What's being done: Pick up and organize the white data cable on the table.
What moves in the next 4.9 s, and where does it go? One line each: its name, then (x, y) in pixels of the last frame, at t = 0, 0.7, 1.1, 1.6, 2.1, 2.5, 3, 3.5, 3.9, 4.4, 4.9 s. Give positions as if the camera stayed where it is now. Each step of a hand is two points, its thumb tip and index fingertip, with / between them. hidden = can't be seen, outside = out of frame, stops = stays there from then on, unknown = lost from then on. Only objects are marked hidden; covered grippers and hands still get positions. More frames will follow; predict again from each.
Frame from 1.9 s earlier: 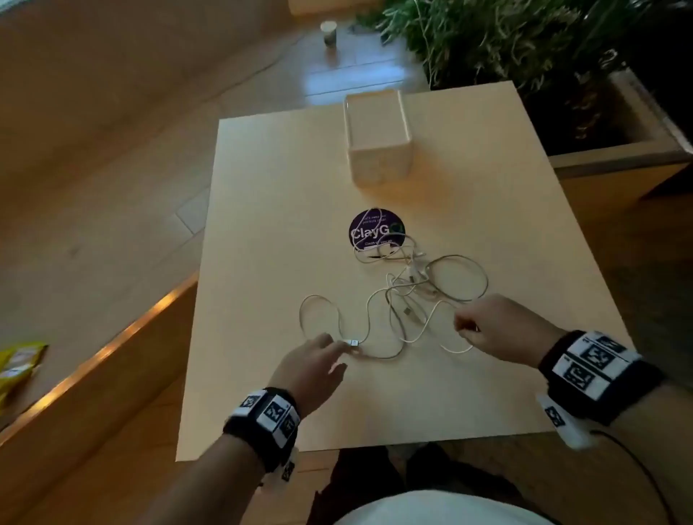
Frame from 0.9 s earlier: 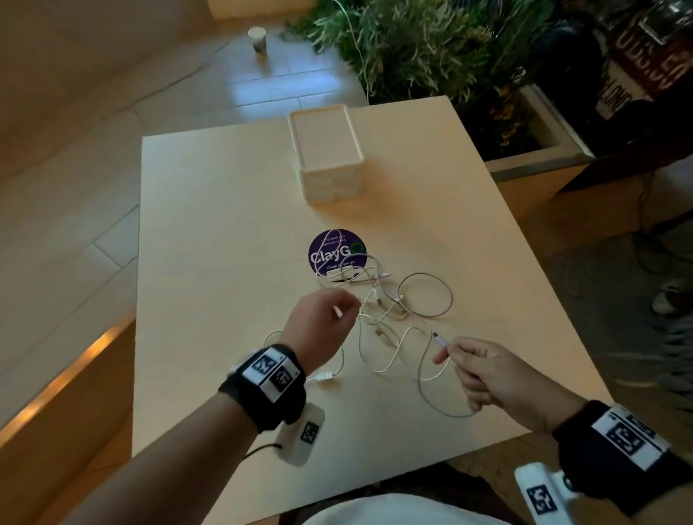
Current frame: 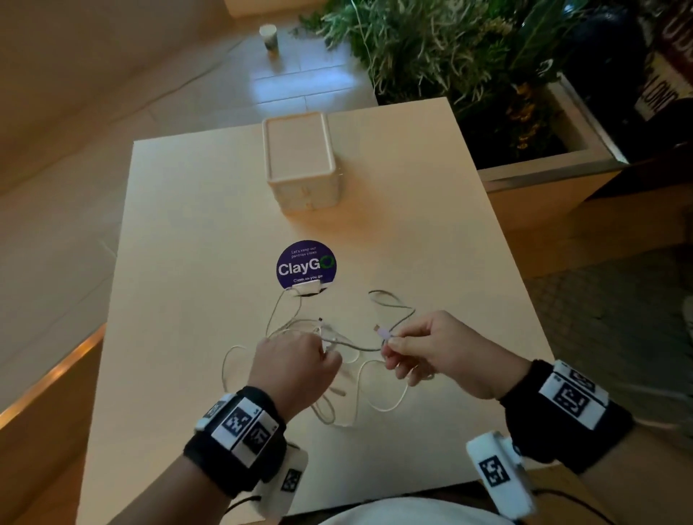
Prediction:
white data cable bunch: (344, 346) (328, 356) (327, 354) (335, 336) (330, 349) (337, 361) (335, 366) (356, 366) (347, 366) (341, 373) (323, 379)
left hand: (328, 346)/(309, 367) (318, 307)/(334, 320) (298, 349)/(288, 309) (323, 403)/(332, 390) (320, 389)/(334, 370) (322, 335)/(319, 347) (313, 324)/(306, 324) (318, 390)/(329, 368) (310, 372)/(312, 366) (318, 401)/(310, 400) (302, 368)/(294, 379)
right hand: (393, 343)/(390, 360) (333, 314)/(332, 338) (371, 291)/(373, 327) (395, 299)/(395, 319) (403, 293)/(393, 306) (354, 322)/(366, 336) (344, 322)/(340, 342) (371, 321)/(372, 347) (361, 331)/(359, 350) (356, 340)/(350, 360) (329, 332)/(322, 350)

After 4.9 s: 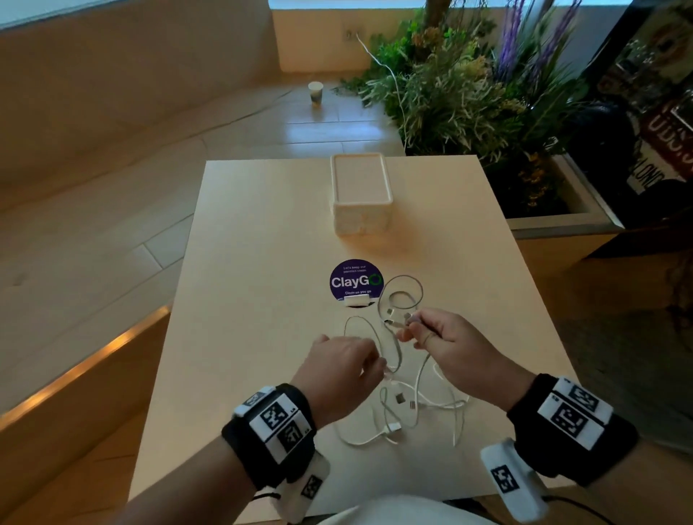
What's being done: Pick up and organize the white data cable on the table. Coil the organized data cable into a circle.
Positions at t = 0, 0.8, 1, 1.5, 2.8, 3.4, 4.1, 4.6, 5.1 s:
white data cable bunch: (398, 368) (342, 369) (327, 375) (326, 384) (328, 310) (337, 296) (319, 325) (331, 331) (319, 309)
left hand: (383, 355)/(371, 366) (318, 323)/(332, 329) (312, 326)/(326, 332) (324, 344)/(330, 344) (343, 296)/(342, 329) (356, 291)/(352, 333) (308, 318)/(276, 331) (311, 282)/(319, 290) (317, 342)/(303, 318)
right hand: (409, 325)/(402, 340) (330, 334)/(336, 354) (319, 337)/(311, 345) (311, 356)/(314, 348) (394, 248)/(409, 279) (337, 245)/(315, 285) (329, 311)/(348, 356) (332, 332)/(327, 371) (361, 324)/(374, 353)

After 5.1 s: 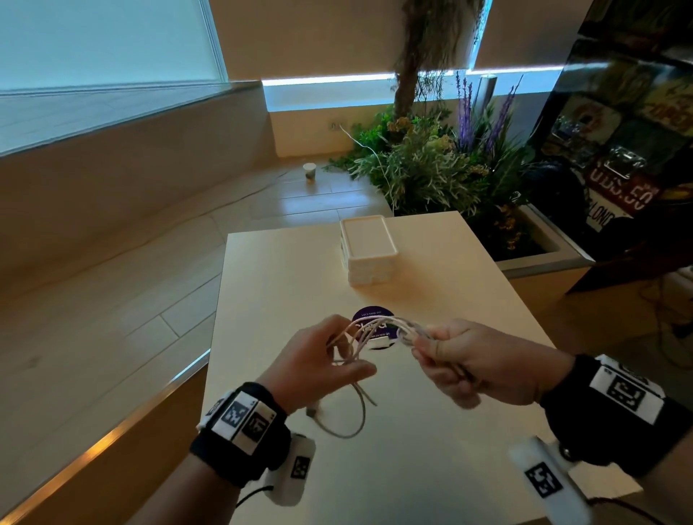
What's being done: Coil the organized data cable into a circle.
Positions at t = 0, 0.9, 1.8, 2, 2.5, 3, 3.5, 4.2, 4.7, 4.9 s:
white data cable bunch: (374, 333) (407, 296) (443, 236) (407, 293) (403, 272) (389, 299) (426, 296) (401, 325) (394, 296) (394, 298)
left hand: (373, 363)/(357, 346) (280, 346)/(273, 372) (286, 401)/(275, 388) (339, 286)/(341, 237) (395, 282)/(408, 315) (401, 303)/(395, 343) (342, 329)/(327, 353) (345, 270)/(332, 296) (359, 318)/(363, 344) (377, 316)/(382, 344)
right hand: (412, 338)/(427, 360) (494, 250)/(520, 287) (549, 154)/(561, 209) (436, 266)/(471, 293) (412, 247)/(403, 281) (381, 269)/(363, 300) (419, 253)/(418, 278) (397, 324)/(407, 347) (407, 275)/(410, 309) (391, 283)/(395, 308)

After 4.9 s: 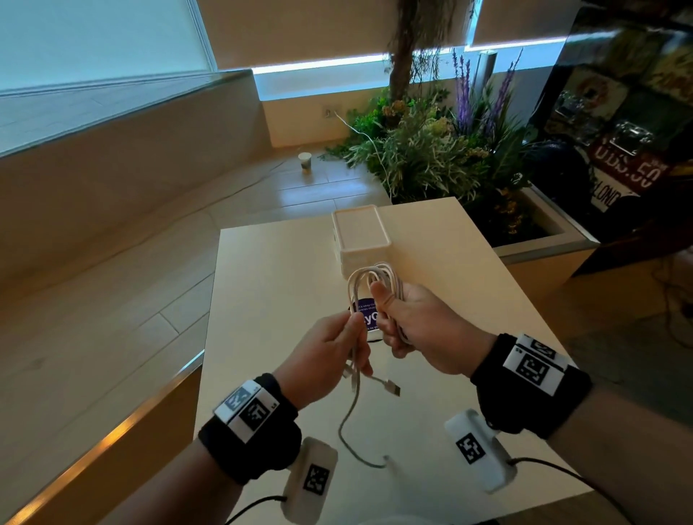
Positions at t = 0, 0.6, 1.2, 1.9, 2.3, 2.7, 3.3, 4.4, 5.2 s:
white data cable bunch: (375, 294) (363, 301) (381, 281) (362, 328) (363, 327) (378, 313) (396, 321) (402, 295) (397, 317)
left hand: (359, 314)/(363, 342) (370, 357)/(371, 358) (403, 353)/(406, 346) (370, 363)/(369, 378) (370, 357)/(378, 365) (363, 353)/(366, 332) (371, 345)/(373, 343) (394, 389)/(409, 347) (368, 365)/(371, 382)
right hand: (371, 280)/(377, 305) (346, 296)/(349, 316) (354, 256)/(366, 262) (355, 386)/(349, 351) (373, 366)/(365, 364) (386, 345)/(385, 337) (376, 347)/(373, 338) (371, 281)/(378, 294) (372, 331)/(383, 334)

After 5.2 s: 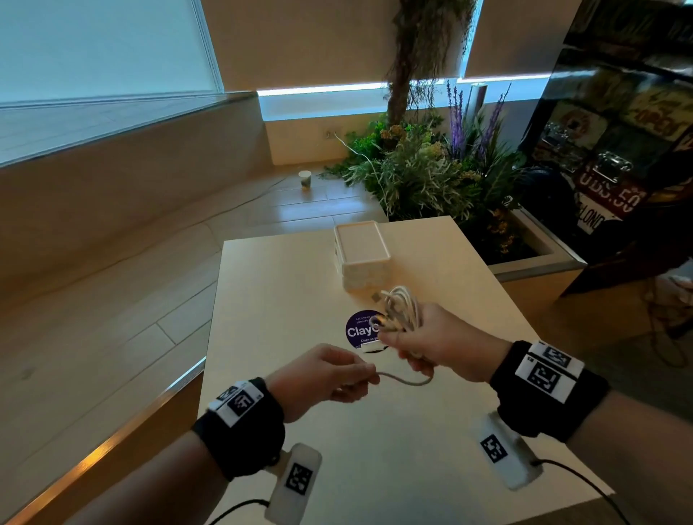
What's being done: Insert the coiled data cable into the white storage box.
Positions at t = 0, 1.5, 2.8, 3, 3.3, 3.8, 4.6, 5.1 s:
white data cable bunch: (403, 323) (413, 397) (424, 325) (421, 322) (422, 297) (406, 279) (363, 283) (365, 282)
clear plastic storage box drawer: (366, 280) (366, 280) (366, 280) (366, 280) (366, 280) (364, 282) (365, 301) (363, 300)
left hand: (375, 368)/(377, 384) (392, 384)/(384, 384) (404, 325)/(407, 320) (408, 319)/(408, 317) (382, 291)/(371, 286) (374, 275)/(370, 285) (379, 322)/(377, 324) (380, 319)/(379, 321)
right hand: (380, 335)/(389, 338) (397, 385)/(407, 397) (415, 296)/(418, 322) (410, 304)/(418, 319) (421, 305)/(430, 313) (407, 286)/(420, 296) (381, 286)/(386, 283) (382, 286)/(385, 283)

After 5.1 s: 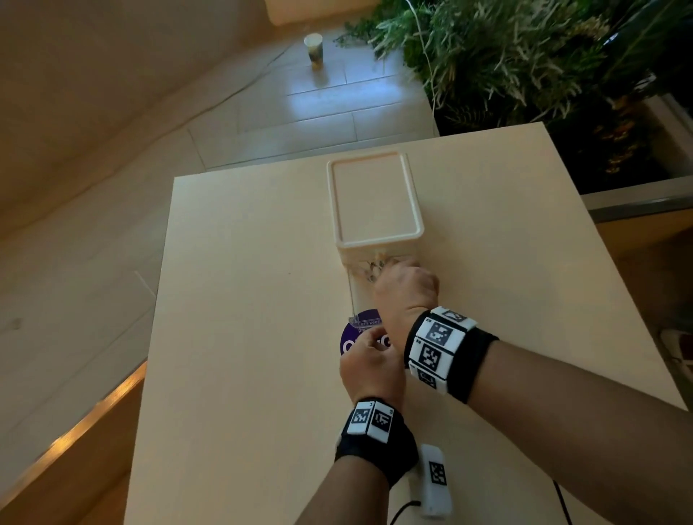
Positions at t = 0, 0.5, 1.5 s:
left hand: (394, 334)/(392, 334) (387, 343)/(385, 359) (391, 330)/(394, 350)
right hand: (402, 280)/(409, 271) (377, 294)/(395, 266) (377, 301)/(395, 268)

